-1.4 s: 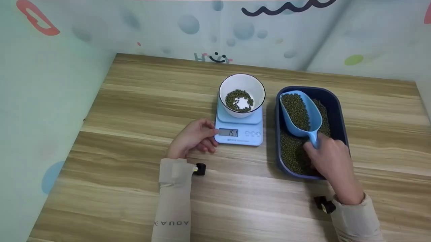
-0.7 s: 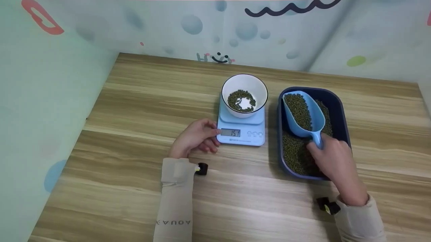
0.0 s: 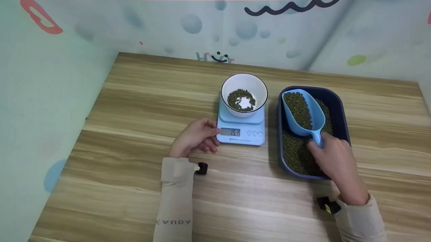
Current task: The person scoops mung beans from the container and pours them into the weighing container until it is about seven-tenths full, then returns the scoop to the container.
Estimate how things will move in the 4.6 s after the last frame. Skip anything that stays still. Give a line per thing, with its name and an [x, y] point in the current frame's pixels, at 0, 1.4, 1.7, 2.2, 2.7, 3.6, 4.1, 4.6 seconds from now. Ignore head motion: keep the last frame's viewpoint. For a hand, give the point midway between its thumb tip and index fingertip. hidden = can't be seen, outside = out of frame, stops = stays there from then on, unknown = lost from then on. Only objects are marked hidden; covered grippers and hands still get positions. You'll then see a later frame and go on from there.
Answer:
light blue plastic scoop: [307, 119] [302, 114] [300, 111] [300, 108] [301, 104] [299, 103] [295, 103] [286, 98]
right hand: [316, 140] [306, 132] [305, 125] [313, 119] [315, 116] [316, 118] [314, 116] [307, 106]

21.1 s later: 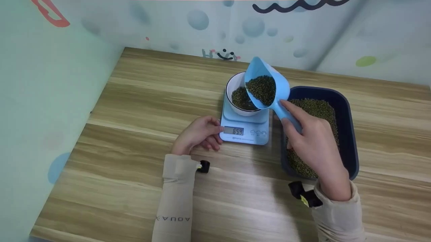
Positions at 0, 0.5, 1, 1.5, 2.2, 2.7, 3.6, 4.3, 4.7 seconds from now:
light blue plastic scoop: [271, 94] [271, 93] [271, 93] [270, 93] [269, 93] [268, 93] [266, 94] [263, 95] [262, 95]

